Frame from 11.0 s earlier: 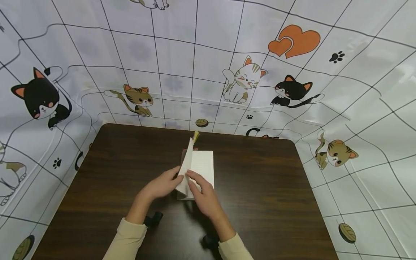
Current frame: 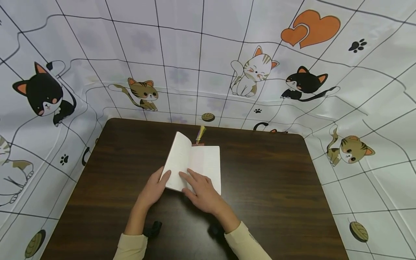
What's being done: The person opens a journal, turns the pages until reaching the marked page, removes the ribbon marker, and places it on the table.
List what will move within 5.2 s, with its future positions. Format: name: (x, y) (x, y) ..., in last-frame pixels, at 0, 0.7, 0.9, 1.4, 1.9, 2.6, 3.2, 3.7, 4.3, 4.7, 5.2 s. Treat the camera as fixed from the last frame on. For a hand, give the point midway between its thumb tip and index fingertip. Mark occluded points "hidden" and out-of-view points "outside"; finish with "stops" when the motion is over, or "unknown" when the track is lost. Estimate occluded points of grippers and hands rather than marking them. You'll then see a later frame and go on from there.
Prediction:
red bookmark with purple tassel: (198, 144) (198, 144) (198, 144) (198, 144) (198, 144) (198, 144) (198, 144) (198, 144) (196, 169) stops
right hand: (179, 181) (195, 186) (197, 187) (197, 187) (198, 187) (206, 175) (183, 180) (177, 182) (201, 167) stops

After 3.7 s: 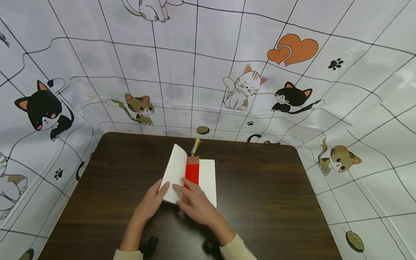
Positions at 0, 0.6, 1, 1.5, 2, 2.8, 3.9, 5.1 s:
red bookmark with purple tassel: (192, 177) (191, 180) (192, 180) (192, 179) (203, 175) (224, 168) stops
right hand: (172, 193) (196, 177) (195, 176) (194, 179) (206, 175) (227, 166) (218, 169) (190, 196)

